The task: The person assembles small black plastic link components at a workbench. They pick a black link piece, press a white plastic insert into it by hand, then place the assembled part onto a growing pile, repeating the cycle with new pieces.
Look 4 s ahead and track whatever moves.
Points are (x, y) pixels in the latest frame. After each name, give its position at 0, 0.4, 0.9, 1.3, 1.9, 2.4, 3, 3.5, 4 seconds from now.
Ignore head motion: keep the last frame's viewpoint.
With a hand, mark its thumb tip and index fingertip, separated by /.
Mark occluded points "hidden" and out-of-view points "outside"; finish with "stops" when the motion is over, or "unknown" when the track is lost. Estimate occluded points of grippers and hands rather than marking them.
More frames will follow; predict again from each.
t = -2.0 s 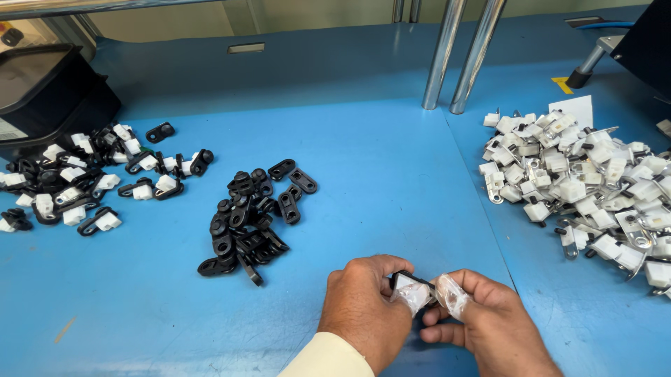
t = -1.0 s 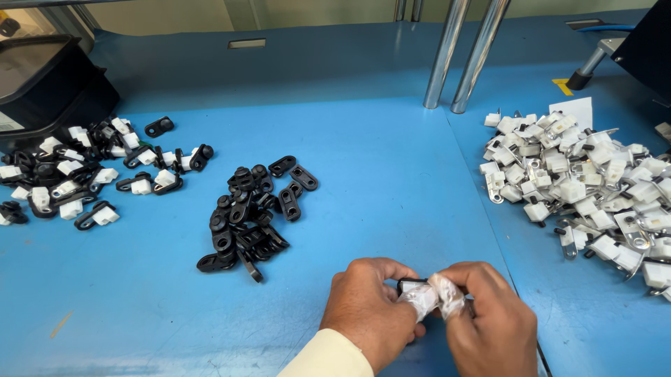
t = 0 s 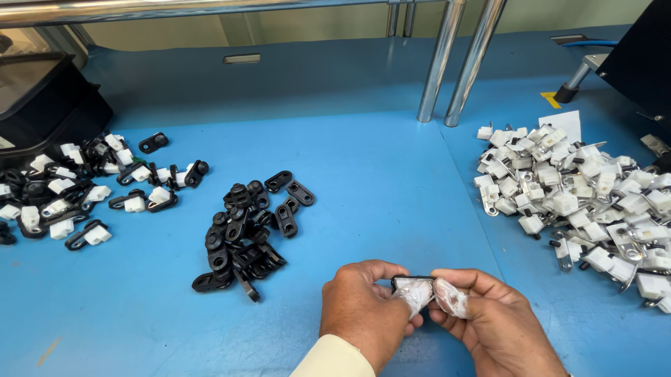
black link with white insert: (413, 287) (414, 296) (414, 286) (411, 276) (422, 281) (421, 278) (418, 275) (418, 272) (426, 287)
left hand: (404, 301)/(403, 276) (403, 313)/(405, 289) (418, 280)/(412, 270) (411, 270)/(405, 254) (409, 291)/(419, 261) (415, 279)/(421, 261) (415, 267)/(412, 259) (406, 266)/(401, 250) (419, 287)/(423, 257)
right hand: (449, 292)/(438, 280) (444, 292)/(431, 288) (446, 305)/(439, 281) (444, 294)/(436, 277) (454, 294)/(442, 289) (452, 285)/(447, 271) (441, 300)/(433, 289) (454, 283)/(436, 283) (444, 288)/(437, 287)

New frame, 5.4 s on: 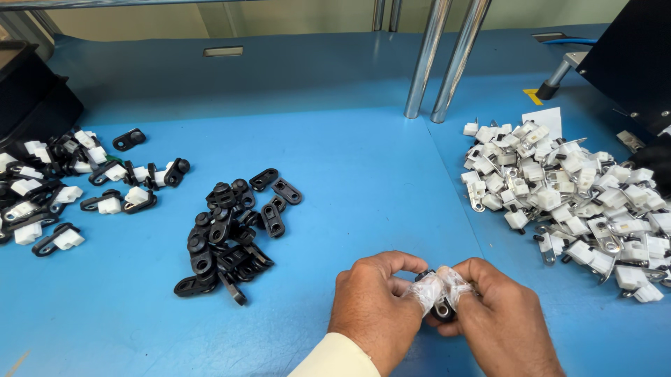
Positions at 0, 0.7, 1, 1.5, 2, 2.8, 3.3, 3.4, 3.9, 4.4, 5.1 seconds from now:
black link with white insert: (435, 293) (419, 290) (415, 290) (416, 283) (422, 283) (426, 299) (440, 284) (440, 281) (437, 275) stops
left hand: (417, 299)/(421, 271) (418, 279)/(422, 269) (405, 270)/(417, 274) (406, 267)/(421, 270) (415, 266)/(416, 271) (422, 286)/(421, 281) (428, 282)/(419, 262) (432, 274)/(428, 265) (446, 303)/(418, 241) (438, 301)/(420, 251) (437, 306)/(431, 265)
right hand: (465, 298)/(443, 287) (445, 295)/(435, 300) (453, 302)/(442, 276) (442, 291)/(433, 265) (453, 297)/(441, 266) (462, 304)/(451, 276) (468, 295)/(453, 272) (467, 289)/(455, 266) (464, 291)/(453, 262) (459, 283)/(452, 256) (466, 281)/(459, 256)

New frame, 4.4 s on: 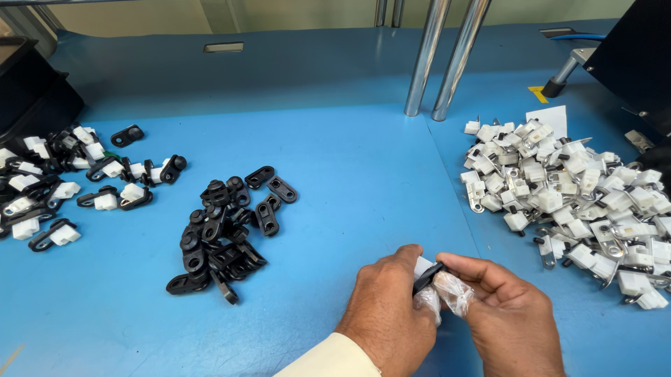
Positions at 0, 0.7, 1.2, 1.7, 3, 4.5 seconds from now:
black link with white insert: (426, 274) (429, 277) (435, 282) (426, 285) (426, 311) (421, 266)
left hand: (428, 306)/(412, 254) (426, 312)/(422, 269) (411, 315)/(423, 272) (434, 311)/(430, 269) (396, 339)/(418, 307) (414, 249)/(416, 245)
right hand: (451, 287)/(446, 260) (458, 286)/(452, 260) (459, 299)/(452, 277) (476, 303)/(456, 272) (447, 310)/(441, 308) (438, 271)/(433, 273)

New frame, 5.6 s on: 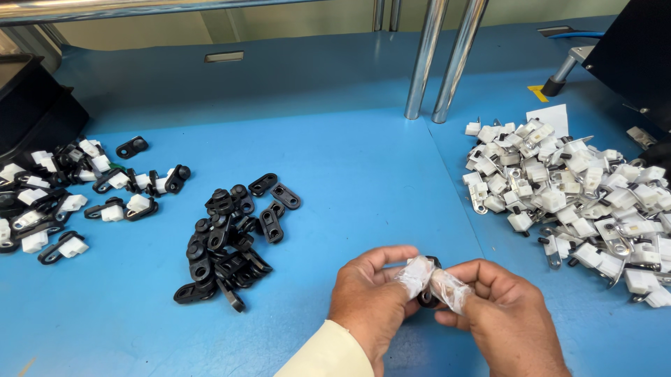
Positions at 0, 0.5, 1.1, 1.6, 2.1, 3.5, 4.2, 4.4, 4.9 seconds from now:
black link with white insert: (427, 280) (421, 281) (426, 291) (427, 295) (423, 295) (414, 271) (406, 276) (406, 274) (392, 272)
left hand: (423, 267)/(417, 253) (425, 269)/(419, 258) (427, 275)/(427, 265) (432, 279)/(438, 257) (423, 279)/(433, 264) (424, 276)/(405, 254) (393, 262)/(402, 256) (397, 258)/(397, 258) (384, 260)/(387, 262)
right hand: (448, 283)/(437, 283) (449, 285)/(439, 287) (444, 287)/(440, 286) (450, 291)/(442, 288) (438, 286)/(435, 291) (446, 296)/(437, 272) (449, 283)/(437, 275) (439, 290)/(431, 263) (430, 285)/(425, 264)

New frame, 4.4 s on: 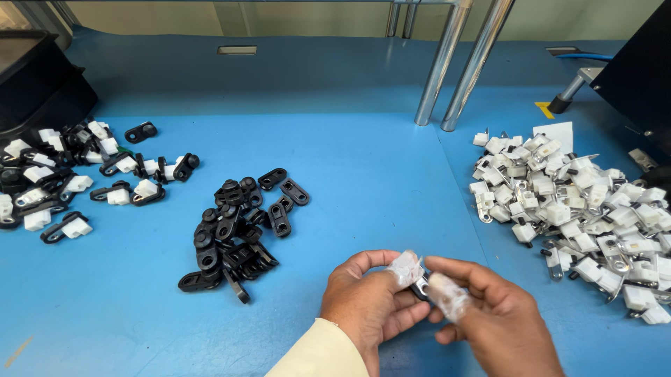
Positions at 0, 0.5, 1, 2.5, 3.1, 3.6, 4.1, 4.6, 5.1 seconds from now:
black link with white insert: (415, 278) (403, 273) (405, 265) outside stops
black plastic link: (295, 192) (295, 192) (295, 192) (295, 192) (297, 183) (319, 255) (352, 302) (358, 309) (357, 310)
white insert with metal tab: (558, 261) (558, 261) (558, 261) (558, 261) (558, 261) (558, 261) (575, 257) (561, 269) (544, 269)
left hand: (405, 262)/(404, 262) (392, 263)/(393, 265) (389, 267)/(380, 262) (22, 229)/(6, 215) (222, 247)/(232, 221) (319, 228)/(323, 227) (348, 282)/(354, 272) (335, 302)/(348, 284) (338, 306)/(344, 295)
right hand: (442, 296)/(434, 269) (434, 290)/(428, 269) (443, 270)/(430, 264) (324, 296)/(321, 284) (309, 178)/(309, 160) (342, 259)/(331, 244) (580, 263)/(598, 253) (579, 282)/(581, 274) (543, 280)/(557, 251)

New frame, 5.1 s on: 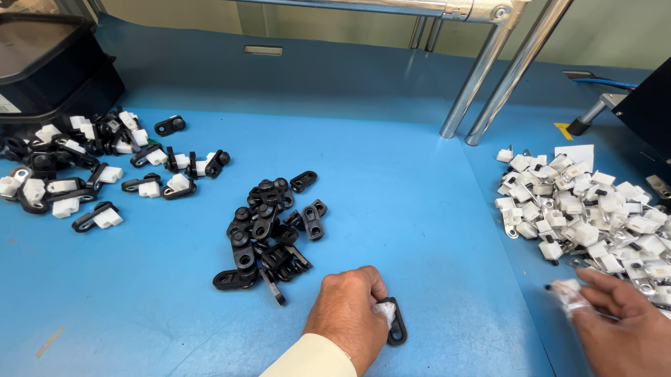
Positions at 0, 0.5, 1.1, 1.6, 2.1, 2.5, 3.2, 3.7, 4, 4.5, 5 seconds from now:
black plastic link: (395, 323) (398, 316) (422, 313) (414, 304) (424, 317) (423, 312) (419, 316) (420, 319) (417, 317) (417, 320) (417, 315)
white insert with metal tab: (566, 290) (440, 288) (430, 294) (426, 294) (429, 292) (432, 295) (435, 300) (432, 301) (426, 308) (430, 301) (434, 301)
left hand: (377, 317)/(382, 306) (387, 305)/(378, 306) (401, 296)/(398, 298) (397, 296)/(403, 303) (401, 295)/(406, 293) (403, 312)/(405, 294) (395, 304)/(396, 299) (405, 311)/(391, 311) (399, 305)/(394, 302) (398, 307)/(397, 296) (406, 316)/(405, 294)
right hand: (565, 301)/(579, 273) (439, 297)/(446, 269) (429, 301)/(438, 282) (430, 305)/(428, 275) (429, 306)/(427, 279) (445, 305)/(430, 281) (436, 313)/(433, 279) (431, 312)/(429, 284) (426, 315)/(419, 289) (421, 308)/(422, 285) (439, 301)/(422, 285)

